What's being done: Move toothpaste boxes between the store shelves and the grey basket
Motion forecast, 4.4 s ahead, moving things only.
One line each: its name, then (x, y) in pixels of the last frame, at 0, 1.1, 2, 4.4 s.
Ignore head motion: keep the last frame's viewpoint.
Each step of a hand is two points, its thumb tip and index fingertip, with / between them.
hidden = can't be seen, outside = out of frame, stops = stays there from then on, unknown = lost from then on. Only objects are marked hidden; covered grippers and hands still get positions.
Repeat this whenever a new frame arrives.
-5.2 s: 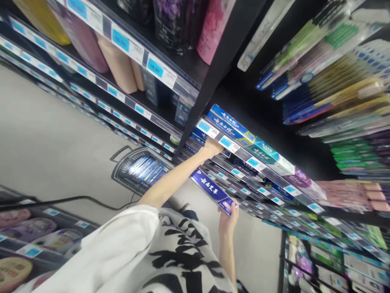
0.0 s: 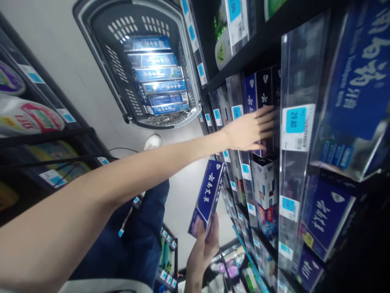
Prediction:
dark purple toothpaste box: (207, 198) (206, 221) (258, 154) (268, 107)
left hand: (271, 149)/(270, 134) (217, 209)/(213, 187) (227, 188)/(235, 169) (252, 151)/(282, 131)
right hand: (202, 220)/(214, 214) (196, 245)/(212, 233) (252, 189)/(267, 184) (272, 137)/(277, 133)

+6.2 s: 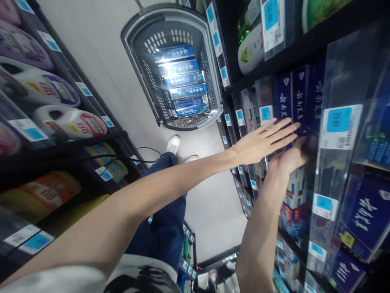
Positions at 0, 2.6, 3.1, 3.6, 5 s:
dark purple toothpaste box: (302, 103) (288, 121) hidden hidden hidden
bright blue toothpaste box: (190, 106) (177, 97) outside hidden hidden
left hand: (267, 144)/(296, 134) (184, 119)/(172, 117) (171, 237)/(163, 224) outside unknown
right hand: (302, 136)/(306, 133) (166, 210)/(167, 206) outside/(172, 280) outside/(238, 290) unknown

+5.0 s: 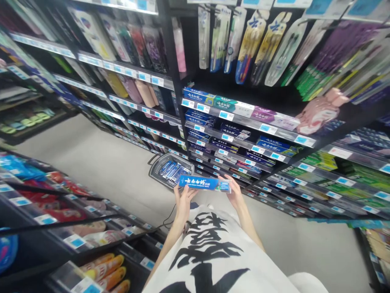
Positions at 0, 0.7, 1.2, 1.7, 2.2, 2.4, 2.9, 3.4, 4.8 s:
bright blue toothpaste box: (205, 184) (209, 185) (206, 185) (204, 190) (203, 193) (200, 193) (194, 186) (166, 183) (165, 183)
left hand: (187, 185)/(182, 182) (189, 187)/(185, 183) (186, 185)/(185, 180) (182, 185)/(183, 178) (183, 186)/(181, 179) (181, 186)/(179, 179) (169, 184)/(172, 184) (141, 184)/(147, 187) (143, 185)/(145, 192)
right hand: (229, 182)/(225, 176) (231, 185)/(226, 182) (223, 195)/(226, 183) (230, 199)/(224, 195) (228, 199)/(223, 193) (222, 200)/(221, 190) (216, 183)/(216, 176) (184, 177)/(187, 167) (214, 146)/(216, 140)

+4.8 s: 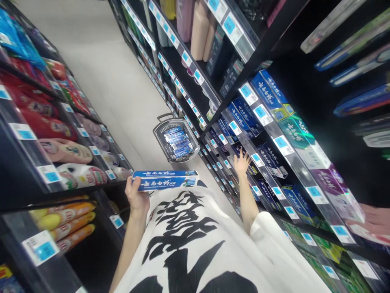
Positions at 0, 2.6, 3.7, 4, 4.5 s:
bright blue toothpaste box: (165, 181) (204, 170) (207, 170) (207, 170) (224, 164)
left hand: (140, 176)/(139, 179) (188, 159)/(186, 163) (188, 159)/(188, 158) (194, 158)/(193, 158) (192, 147)/(199, 148)
right hand: (236, 156)/(242, 150) (223, 173)/(218, 173) (218, 176)/(221, 169) (224, 173)/(219, 177) (237, 169)/(232, 171)

